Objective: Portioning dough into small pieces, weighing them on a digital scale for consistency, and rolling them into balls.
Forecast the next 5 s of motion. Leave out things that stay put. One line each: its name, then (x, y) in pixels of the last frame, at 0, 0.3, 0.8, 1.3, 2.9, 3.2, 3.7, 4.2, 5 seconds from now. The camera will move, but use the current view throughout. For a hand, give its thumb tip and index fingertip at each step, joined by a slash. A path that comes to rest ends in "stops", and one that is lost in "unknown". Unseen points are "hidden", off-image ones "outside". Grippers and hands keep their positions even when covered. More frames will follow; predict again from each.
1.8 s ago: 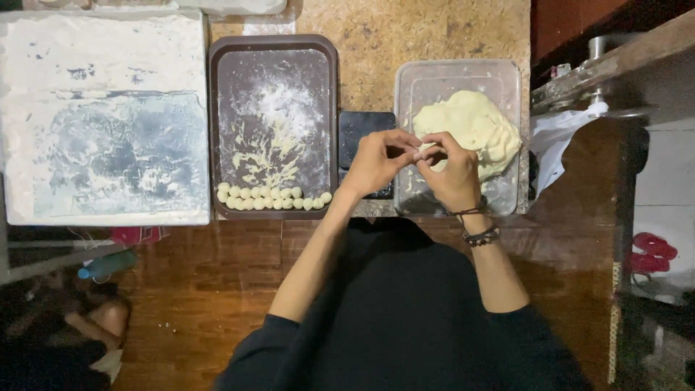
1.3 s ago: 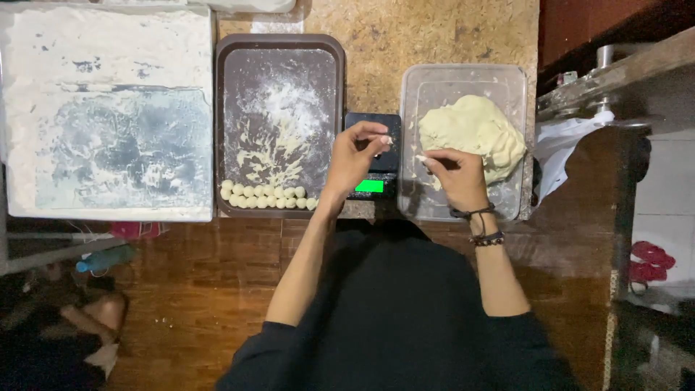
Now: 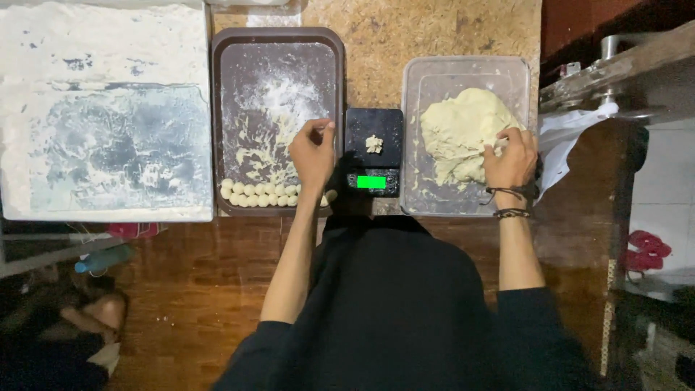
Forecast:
small dough ball: (374, 143) (374, 143) (365, 145) (346, 149) hidden hidden hidden (345, 145) (345, 145)
left hand: (330, 125)/(329, 123) (297, 137)/(302, 136) (279, 136)/(281, 132) (312, 129)/(324, 131) (263, 162)/(290, 133) (258, 150)/(317, 125) (259, 159)/(292, 131) (244, 156)/(263, 151) (248, 152)/(250, 155)
right hand: (491, 148)/(501, 139) (492, 128)/(504, 111) (370, 153)/(366, 135) (348, 153)/(364, 132) (263, 230)/(260, 163) (257, 225)/(253, 150) (308, 185)/(305, 156) (372, 130)/(378, 121) (402, 143)/(403, 143)

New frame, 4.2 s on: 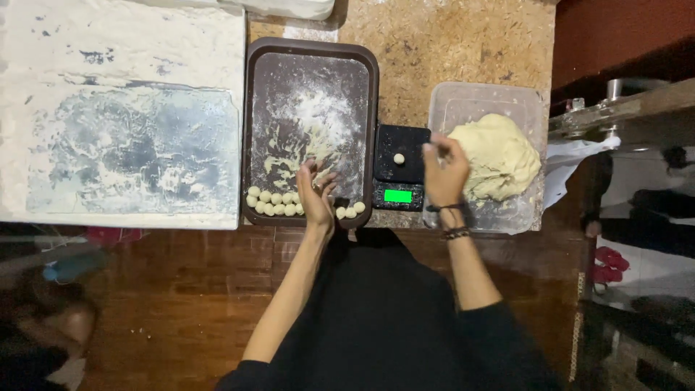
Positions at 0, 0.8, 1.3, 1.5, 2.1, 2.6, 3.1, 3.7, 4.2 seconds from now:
small dough ball: (399, 159) (399, 159) (399, 159) (394, 166) (344, 205) stops
small dough ball: hidden hidden hidden hidden hidden hidden hidden (541, 169) (453, 155)
left hand: (302, 165)/(312, 161) (306, 161)/(307, 165) (296, 166)/(301, 170) (294, 166)/(301, 168) (334, 209)/(338, 189) (341, 210)/(340, 204) (338, 189)/(338, 184) (342, 178)/(341, 173) (439, 178)/(431, 149)
right hand: (426, 148)/(433, 140) (450, 161)/(451, 161) (389, 173)/(392, 155) (394, 170)/(393, 162) (340, 212)/(341, 196) (474, 181)/(490, 168) (497, 182)/(510, 175) (542, 174)/(545, 164) (463, 178)/(470, 147)

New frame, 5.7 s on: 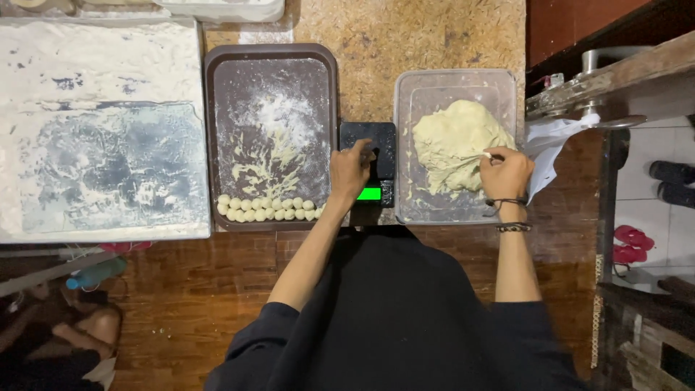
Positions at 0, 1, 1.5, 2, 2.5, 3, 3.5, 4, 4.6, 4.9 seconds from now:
left hand: (366, 161)/(372, 144) (368, 155)/(371, 152) (369, 154)/(369, 151) (342, 136)/(346, 136) (377, 158)/(378, 150) (371, 154)/(359, 146) (349, 132)/(348, 141) (392, 157)/(389, 146) (373, 161)/(370, 150) (377, 161)/(373, 159)
right hand: (485, 160)/(483, 154) (411, 166)/(420, 140) (462, 166)/(472, 156) (473, 162)/(475, 154) (384, 159)/(387, 141) (453, 167)/(469, 151) (481, 157)/(481, 154) (402, 162)/(399, 128) (472, 165)/(477, 156) (477, 162)/(476, 158)

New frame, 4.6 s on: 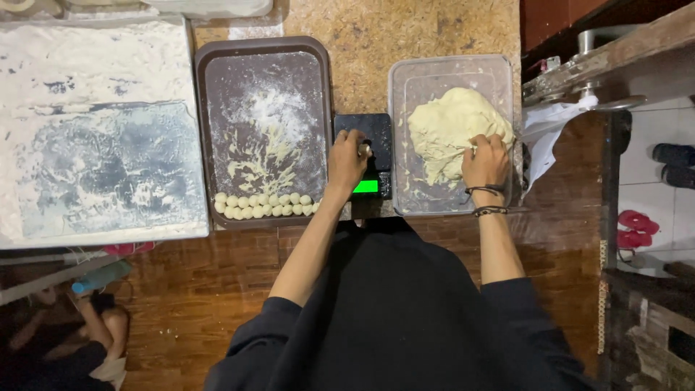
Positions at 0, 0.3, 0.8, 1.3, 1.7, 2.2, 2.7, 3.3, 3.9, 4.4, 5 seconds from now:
left hand: (368, 152)/(365, 141) (371, 151)/(368, 149) (391, 131)/(384, 122) (372, 147)/(373, 144) (367, 144)/(366, 143) (359, 131)/(365, 126) (364, 147)/(368, 141) (362, 145)/(365, 142) (385, 148)/(383, 127) (370, 150)/(372, 136) (359, 154)/(362, 138)
right hand: (469, 151)/(473, 143) (473, 149)/(473, 144) (415, 149)/(428, 111) (404, 155)/(404, 134) (404, 153)/(399, 139) (402, 151)/(395, 140) (413, 151)/(411, 136) (473, 151)/(472, 144) (431, 145)/(447, 114) (387, 148)/(384, 128) (379, 155)/(376, 138)

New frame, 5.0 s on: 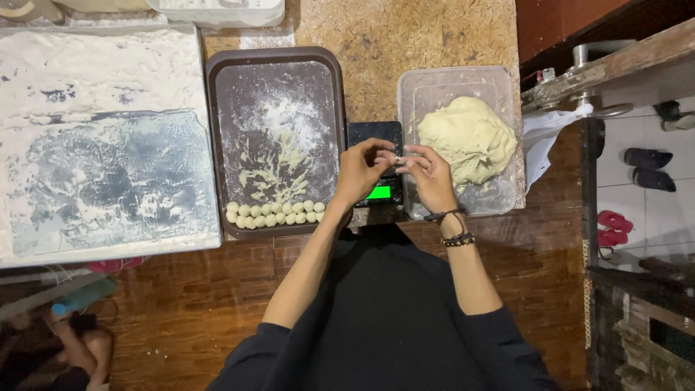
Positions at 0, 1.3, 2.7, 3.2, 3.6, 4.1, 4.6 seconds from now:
left hand: (392, 161)/(396, 145) (377, 156)/(379, 149) (376, 162)/(369, 149) (370, 160)/(363, 143) (355, 153)/(349, 141) (380, 140)/(372, 128) (345, 152)/(339, 147)
right hand: (410, 162)/(406, 146) (436, 171)/(439, 167) (382, 156)/(374, 146) (379, 155)/(380, 153) (380, 159)/(374, 143) (405, 137)/(404, 134) (474, 142)/(476, 139)

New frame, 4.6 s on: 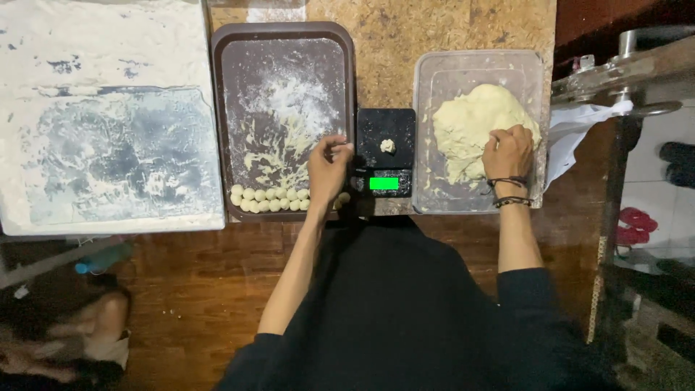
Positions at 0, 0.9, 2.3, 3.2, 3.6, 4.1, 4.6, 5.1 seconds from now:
small dough ball: (388, 146) (369, 160) hidden hidden hidden hidden hidden (395, 148)
left hand: (350, 147)/(345, 140) (347, 137)/(364, 136) (284, 147)/(345, 107) (306, 127)/(378, 99) (335, 183)/(354, 125) (357, 140)/(400, 111) (376, 124)/(372, 127) (359, 141)/(348, 132)
right hand: (492, 139)/(495, 136) (367, 164)/(377, 142) (290, 248)/(277, 177) (349, 190)/(356, 125) (345, 188)/(342, 138) (362, 201)/(370, 146) (431, 143)/(436, 124) (483, 182)/(483, 174)

